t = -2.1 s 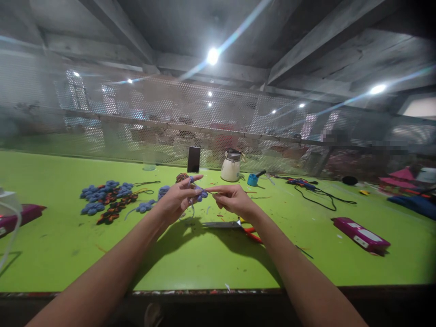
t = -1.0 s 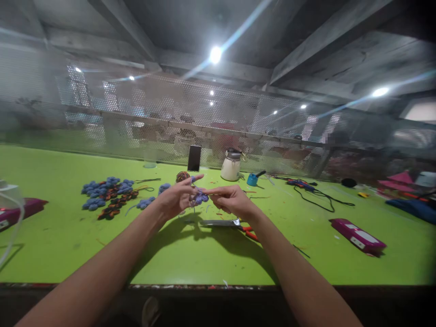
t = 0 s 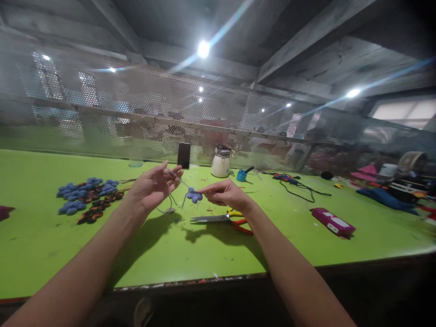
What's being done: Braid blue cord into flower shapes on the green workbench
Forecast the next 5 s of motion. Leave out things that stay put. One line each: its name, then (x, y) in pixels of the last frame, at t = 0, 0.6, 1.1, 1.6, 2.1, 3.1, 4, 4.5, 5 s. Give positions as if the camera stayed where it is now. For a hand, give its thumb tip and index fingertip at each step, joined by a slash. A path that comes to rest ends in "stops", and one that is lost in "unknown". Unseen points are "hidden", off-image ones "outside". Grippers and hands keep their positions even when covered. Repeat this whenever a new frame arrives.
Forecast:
blue crocheted yarn flower: (194, 195) (190, 194) (187, 189) (187, 193) (186, 191) (189, 190) (191, 189) (192, 190) (191, 186)
left hand: (170, 166)/(169, 170) (181, 180)/(178, 182) (195, 193)/(195, 177) (192, 196)/(194, 178) (189, 196)/(197, 178) (189, 199)/(200, 181) (192, 183)/(195, 173) (196, 191)/(197, 167) (196, 187)/(198, 170)
right hand: (209, 198)/(199, 191) (202, 198)/(193, 191) (197, 195)/(190, 188) (200, 195)/(200, 196) (204, 194)/(202, 195) (208, 198)/(207, 197) (201, 191)/(193, 184) (200, 191)/(195, 185) (196, 188)/(197, 191)

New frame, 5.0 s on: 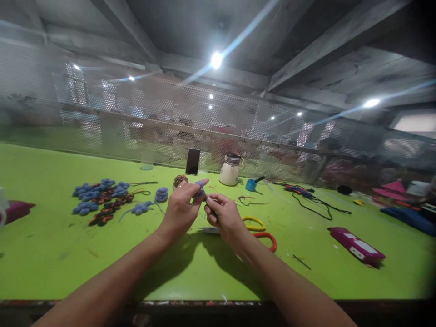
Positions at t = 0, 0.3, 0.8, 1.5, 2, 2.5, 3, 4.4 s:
left hand: (205, 196)/(208, 179) (205, 195)/(203, 180) (202, 193)/(201, 180) (201, 197)/(203, 181) (197, 194)/(201, 178) (195, 195)/(200, 182) (197, 197)/(196, 189) (198, 195)/(201, 179)

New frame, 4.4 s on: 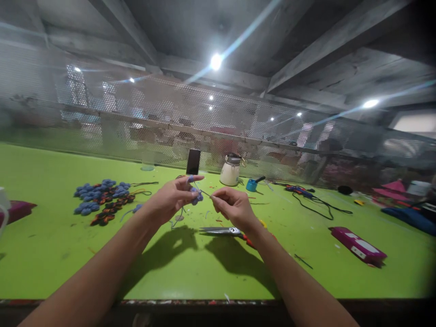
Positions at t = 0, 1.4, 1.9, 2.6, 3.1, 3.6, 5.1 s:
blue crocheted yarn flower: (196, 195) (199, 198) (202, 197) (200, 203) (203, 199) (194, 193) (204, 196)
left hand: (200, 194)/(203, 178) (205, 202)/(211, 178) (203, 194)/(206, 171) (204, 203)/(212, 181) (209, 199)/(214, 182) (193, 190)/(200, 173) (205, 199)/(206, 165)
right hand: (213, 198)/(212, 201) (210, 197)/(211, 201) (214, 193)/(213, 196) (212, 196)/(212, 200) (213, 192)/(213, 196) (216, 197)/(214, 198) (214, 195)/(209, 189)

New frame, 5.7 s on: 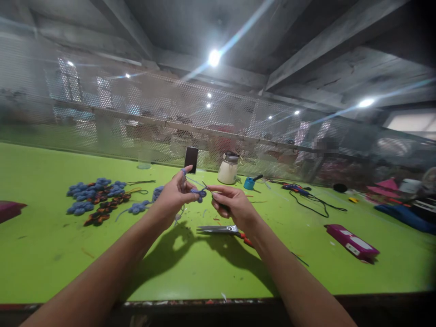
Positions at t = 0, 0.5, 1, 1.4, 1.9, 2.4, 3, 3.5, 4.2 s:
left hand: (203, 195)/(192, 168) (202, 196)/(197, 172) (203, 199)/(207, 170) (202, 190)/(197, 175) (198, 189)/(196, 175) (200, 189)/(198, 174) (202, 191)/(201, 175) (203, 190)/(202, 176) (206, 191)/(199, 170)
right hand: (213, 195)/(207, 188) (214, 199)/(205, 195) (212, 193)/(207, 188) (213, 191)/(208, 183) (214, 195)/(207, 189) (217, 198)/(207, 193) (222, 200)/(209, 195) (223, 203)/(208, 199) (212, 193)/(204, 185)

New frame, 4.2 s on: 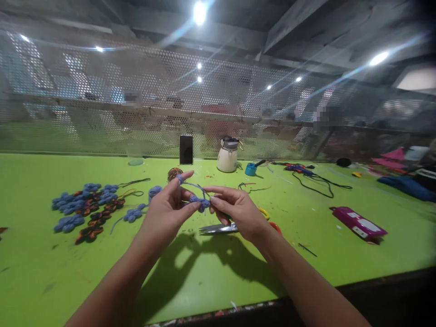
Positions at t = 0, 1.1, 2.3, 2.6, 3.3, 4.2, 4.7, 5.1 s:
left hand: (204, 201)/(194, 172) (204, 203)/(194, 177) (205, 203)/(195, 177) (205, 203)/(197, 178) (205, 204)/(199, 181) (204, 200)/(182, 166) (203, 201)/(183, 168) (200, 200)/(189, 172)
right hand: (211, 201)/(202, 189) (207, 211)/(201, 189) (212, 203)/(203, 189) (223, 205)/(208, 199) (227, 210)/(208, 206) (205, 199)/(207, 198) (217, 201)/(213, 203) (222, 203)/(217, 205)

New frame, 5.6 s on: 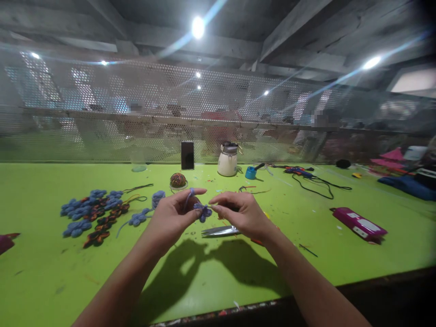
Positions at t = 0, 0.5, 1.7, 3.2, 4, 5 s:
green-handled crochet hook: (215, 207) (213, 205) (207, 202) (208, 202) (209, 204) (221, 203)
left hand: (206, 209)/(206, 190) (207, 206)/(201, 185) (199, 210)/(199, 194) (204, 208)/(183, 176) stops
right hand: (215, 208)/(208, 205) (212, 207)/(202, 203) (213, 210)/(200, 202) (208, 206)/(199, 199) (207, 203)/(207, 202) (221, 207)/(217, 203)

